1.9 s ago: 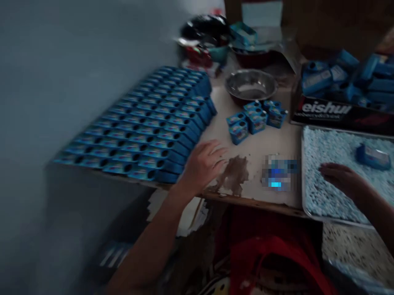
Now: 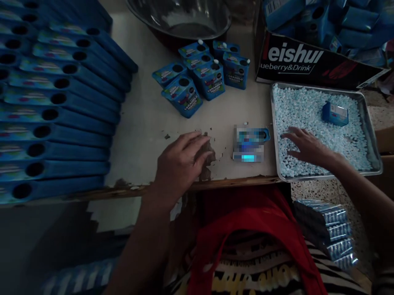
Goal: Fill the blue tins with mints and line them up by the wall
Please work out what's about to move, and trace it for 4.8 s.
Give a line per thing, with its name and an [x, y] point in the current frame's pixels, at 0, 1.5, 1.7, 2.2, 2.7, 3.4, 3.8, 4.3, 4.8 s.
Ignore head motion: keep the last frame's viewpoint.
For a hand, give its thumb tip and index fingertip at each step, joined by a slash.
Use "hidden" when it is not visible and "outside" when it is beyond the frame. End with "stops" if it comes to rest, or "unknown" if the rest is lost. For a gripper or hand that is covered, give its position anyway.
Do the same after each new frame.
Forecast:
blue mint tin: [254, 137] outside outside [102, 35] [107, 35] stops
blue mint tin: [183, 97] [183, 97] [182, 96] [209, 111] [252, 138] stops
handful of pale blue mints: hidden hidden hidden hidden hidden [287, 116] [281, 114] [270, 122] [310, 125]
left hand: [207, 149]/[213, 138] outside outside [133, 38]/[109, 19] [141, 35]/[108, 2] [214, 146]/[215, 132] [209, 143]/[208, 128] [203, 145]/[201, 132] [206, 145]/[206, 132]
right hand: [288, 148]/[283, 136] [220, 93]/[213, 88] [199, 89]/[196, 91] [219, 107]/[222, 111] [261, 145]/[259, 141] [286, 76]/[272, 96] [288, 80]/[269, 105] [281, 81]/[269, 112] [308, 117]/[314, 115]

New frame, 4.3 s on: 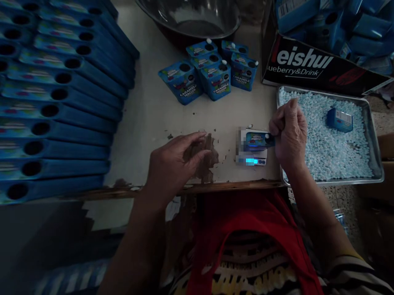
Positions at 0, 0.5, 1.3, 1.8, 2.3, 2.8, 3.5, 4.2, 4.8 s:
handful of pale blue mints: [280, 129] [315, 131] hidden hidden hidden hidden hidden hidden hidden
left hand: [209, 149]/[207, 134] [212, 149]/[212, 135] [236, 152]/[237, 126] [230, 153]/[228, 130] [216, 151]/[219, 131] [222, 149]/[224, 128] [217, 148]/[219, 128] [230, 146]/[231, 120] [242, 148]/[245, 123]
right hand: [296, 90]/[279, 119] [314, 123]/[320, 122] [276, 129]/[276, 130] [273, 136]/[261, 139] [294, 152]/[290, 139] [305, 137]/[306, 136] [272, 138]/[259, 134] [307, 140]/[306, 134] [270, 137]/[275, 134]

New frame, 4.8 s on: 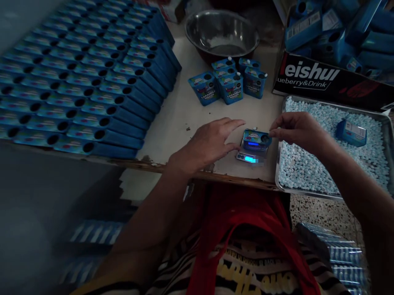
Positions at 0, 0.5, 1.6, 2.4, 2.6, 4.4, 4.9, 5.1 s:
blue mint tin: [257, 140] [257, 140] [254, 139] outside outside [174, 45] stops
blue mint tin: [204, 88] [204, 88] [204, 88] [200, 86] [200, 86] [253, 145] stops
handful of pale blue mints: hidden hidden hidden hidden hidden hidden [332, 140] [324, 146]
left hand: [239, 144]/[246, 123] [234, 143]/[239, 121] [247, 144]/[255, 123] outside outside [209, 143]/[214, 131] [220, 144]/[221, 120] [237, 149]/[234, 117]
right hand: [263, 135]/[270, 135] [265, 129]/[253, 135] [265, 141]/[264, 138] [210, 82]/[208, 88] [211, 83]/[208, 88] [304, 148]/[311, 141] [336, 129]/[333, 134] [332, 136]/[335, 139]

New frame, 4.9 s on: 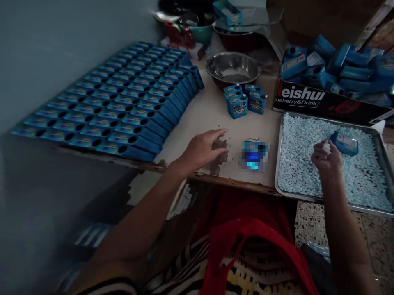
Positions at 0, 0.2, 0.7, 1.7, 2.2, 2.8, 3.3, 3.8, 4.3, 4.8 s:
handful of pale blue mints: [326, 148] [319, 153] [298, 144] [276, 136] [300, 142] hidden hidden hidden hidden hidden
left hand: [226, 150]/[228, 130] [240, 154]/[239, 128] [254, 159]/[252, 137] [240, 151]/[238, 139] [238, 148]/[235, 139] [234, 148]/[231, 139] [229, 152]/[229, 143] [222, 151]/[224, 144] [226, 148]/[227, 141] [229, 148]/[230, 140]
right hand: [328, 138]/[326, 143] [325, 144]/[328, 147] [305, 131]/[305, 134] [289, 108]/[280, 129] [306, 133]/[307, 135] [303, 147]/[305, 147] [265, 148]/[263, 149] [266, 145]/[256, 144] [296, 170]/[293, 158] [294, 159]/[299, 157]

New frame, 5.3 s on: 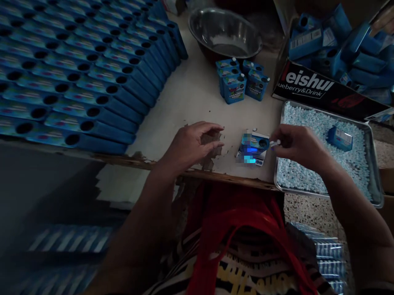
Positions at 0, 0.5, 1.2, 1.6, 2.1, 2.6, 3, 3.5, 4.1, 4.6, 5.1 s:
left hand: [225, 142]/[224, 131] [207, 140]/[208, 129] [245, 144]/[246, 139] [257, 139]/[256, 136] [223, 128]/[223, 125] [193, 122]/[192, 122] [193, 125]/[191, 122] [203, 129]/[201, 126] [222, 133]/[223, 129] [231, 140]/[232, 128] [252, 146]/[262, 137]
right hand: [274, 149]/[271, 145] [267, 138]/[260, 139] [291, 160]/[291, 158] [299, 158]/[301, 158] [273, 148]/[274, 147] [261, 145]/[268, 145] [264, 147]/[265, 143] [287, 141]/[290, 140] [292, 156]/[292, 155] [286, 140]/[290, 140] [296, 133]/[293, 140]

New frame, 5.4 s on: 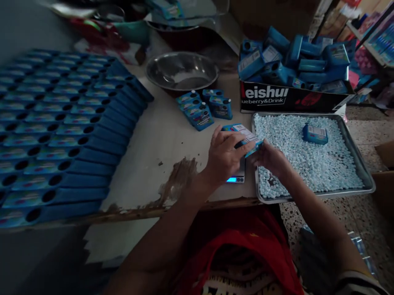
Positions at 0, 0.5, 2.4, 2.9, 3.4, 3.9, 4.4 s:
blue mint tin: [243, 139] [237, 143] [98, 58] [103, 61] hidden hidden hidden
blue mint tin: [201, 116] [201, 116] [202, 118] [207, 123] [235, 162] [234, 165] [234, 165]
left hand: [239, 147]/[253, 145] [241, 150]/[234, 139] [123, 57]/[116, 62] unknown
right hand: [261, 137]/[255, 147] [265, 141]/[261, 136] [195, 116]/[201, 102] [198, 127]/[199, 105] [220, 166]/[235, 144] [252, 143]/[253, 145] [248, 144]/[247, 148]

